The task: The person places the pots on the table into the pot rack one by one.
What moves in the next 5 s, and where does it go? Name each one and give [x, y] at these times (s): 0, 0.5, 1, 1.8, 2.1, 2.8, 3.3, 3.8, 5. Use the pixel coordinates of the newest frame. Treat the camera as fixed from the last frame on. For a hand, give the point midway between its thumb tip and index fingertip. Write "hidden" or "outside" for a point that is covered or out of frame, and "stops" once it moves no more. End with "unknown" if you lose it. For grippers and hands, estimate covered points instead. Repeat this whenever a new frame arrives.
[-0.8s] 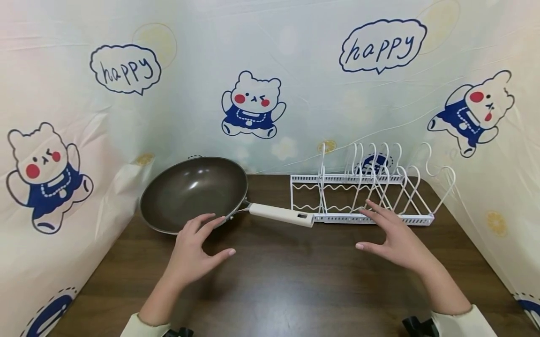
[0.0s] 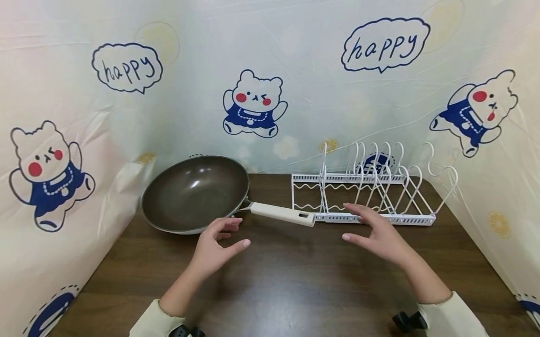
white wok with dark interior and cream handle: [197, 195] [197, 195] [197, 195] [197, 195] [198, 195] [202, 192] [203, 192] [204, 191] [194, 177]
left hand: [237, 232] [244, 235] [251, 232] [260, 213] [260, 210] [260, 223] [256, 228] [256, 228] [255, 232]
right hand: [337, 221] [329, 217] [321, 215] [301, 214] [301, 218] [292, 241] [283, 248] [282, 249] [282, 264]

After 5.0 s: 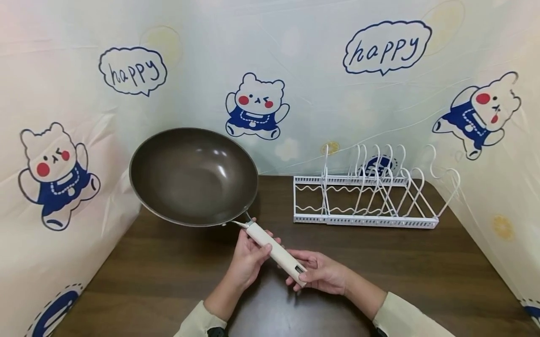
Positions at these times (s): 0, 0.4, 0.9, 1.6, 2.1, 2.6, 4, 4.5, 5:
white wok with dark interior and cream handle: [197, 178] [204, 171] [216, 164] [231, 170] [239, 161] [263, 156] [321, 155] [342, 151] [368, 144]
left hand: [256, 233] [262, 242] [265, 247] [268, 256] [265, 252] [268, 249] [306, 246] [318, 242] [327, 236]
right hand: [282, 265] [279, 275] [279, 286] [280, 296] [276, 293] [271, 289] [301, 288] [310, 282] [314, 273]

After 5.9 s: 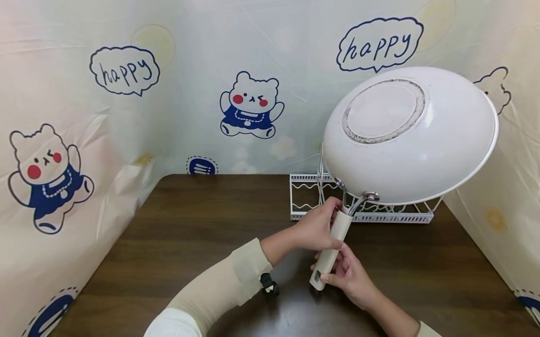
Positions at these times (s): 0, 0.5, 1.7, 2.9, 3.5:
white wok with dark interior and cream handle: [407, 138] [397, 149] [376, 172] [360, 161] [359, 161]
left hand: [335, 226] [333, 231] [333, 246] [353, 247] [352, 249]
right hand: [315, 260] [315, 262] [318, 276] [350, 288] [350, 285]

